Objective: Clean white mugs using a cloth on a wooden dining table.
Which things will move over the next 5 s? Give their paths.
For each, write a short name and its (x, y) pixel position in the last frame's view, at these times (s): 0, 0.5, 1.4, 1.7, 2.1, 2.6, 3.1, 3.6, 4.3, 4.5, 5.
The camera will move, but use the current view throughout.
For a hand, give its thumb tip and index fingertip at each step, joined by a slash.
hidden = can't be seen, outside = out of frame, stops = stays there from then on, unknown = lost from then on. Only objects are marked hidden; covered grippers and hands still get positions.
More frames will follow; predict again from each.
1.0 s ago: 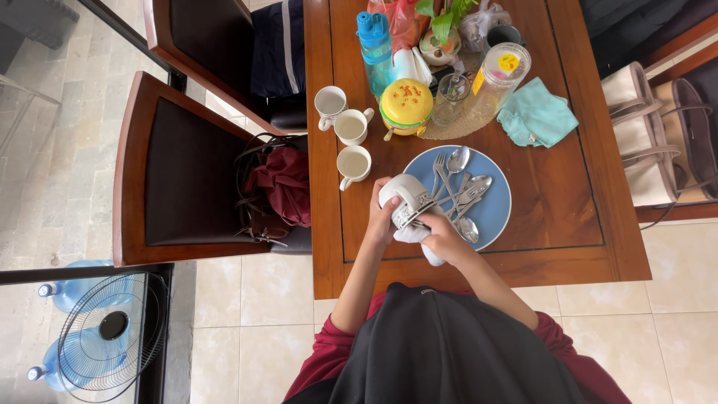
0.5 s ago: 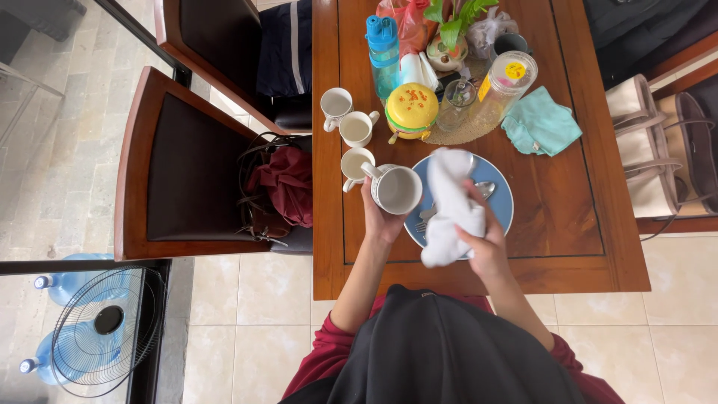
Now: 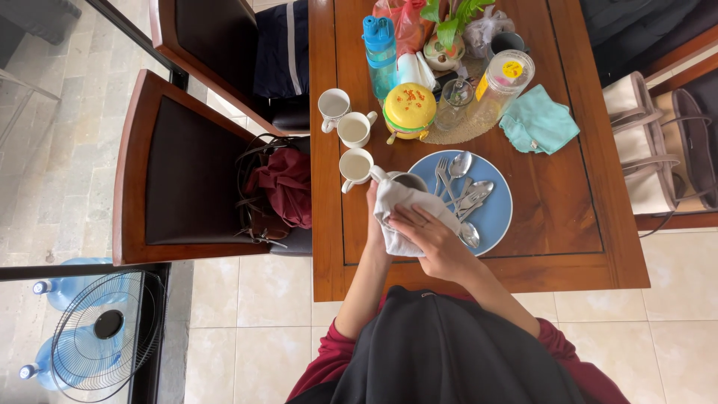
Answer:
white mug with black patterned band: (402, 195) (397, 197) (401, 215) (412, 222) (399, 208) (418, 213) (412, 233) (414, 214) (411, 221) (386, 203) (397, 210)
white cloth: (411, 215) (417, 230) (432, 220) (427, 215) (428, 216) (445, 210) (426, 229) (445, 213) (433, 214) (410, 212) (427, 204)
left hand: (371, 180)/(400, 183) (378, 190)/(384, 182) (396, 214)/(391, 185) (417, 219)/(410, 196) (386, 195)/(393, 186) (410, 214)/(407, 192) (409, 199)/(408, 169) (362, 204)/(385, 187) (408, 208)/(416, 195) (384, 202)/(402, 194) (388, 208)/(392, 185)
right hand: (415, 242)/(392, 217) (409, 234)/(400, 204) (452, 235)/(455, 196) (426, 232)/(425, 195) (422, 238)/(420, 210) (436, 221)/(440, 194) (425, 246)/(414, 213) (426, 227)/(431, 201) (422, 223)/(421, 193) (397, 242)/(407, 210) (416, 234)/(424, 195)

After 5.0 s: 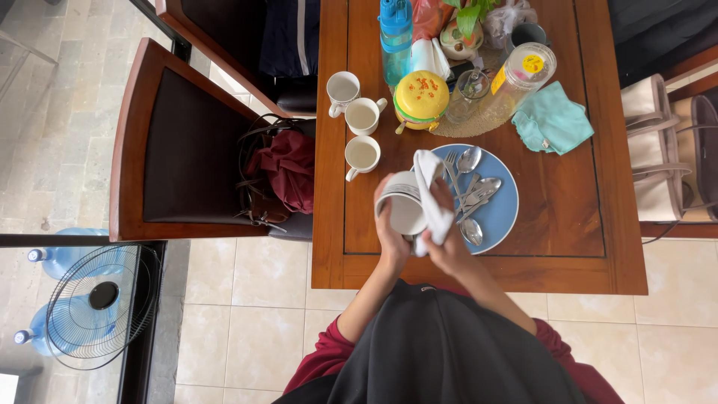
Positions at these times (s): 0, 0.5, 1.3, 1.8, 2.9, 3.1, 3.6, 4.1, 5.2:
white mug with black patterned band: (402, 203) (418, 201) (392, 214) (390, 209) (391, 205) (395, 205) (393, 198) (419, 203) (348, 193)
white cloth: (433, 199) (451, 206) (441, 223) (433, 215) (421, 199) (428, 193) (424, 200) (438, 208) (386, 230)
left hand: (393, 200)/(398, 177) (409, 211)/(394, 182) (377, 207)/(385, 180) (376, 207)/(379, 180) (379, 207)/(378, 190) (384, 206)/(400, 194) (374, 200)/(400, 188) (406, 208)/(388, 184) (330, 208)/(354, 192)
right hand: (421, 228)/(431, 189) (434, 216)/(449, 178) (434, 242)/(432, 222) (422, 231)/(429, 213) (412, 226)/(415, 197) (418, 222)/(425, 190) (420, 222)/(423, 199) (447, 196)/(431, 191) (396, 248)/(380, 224)

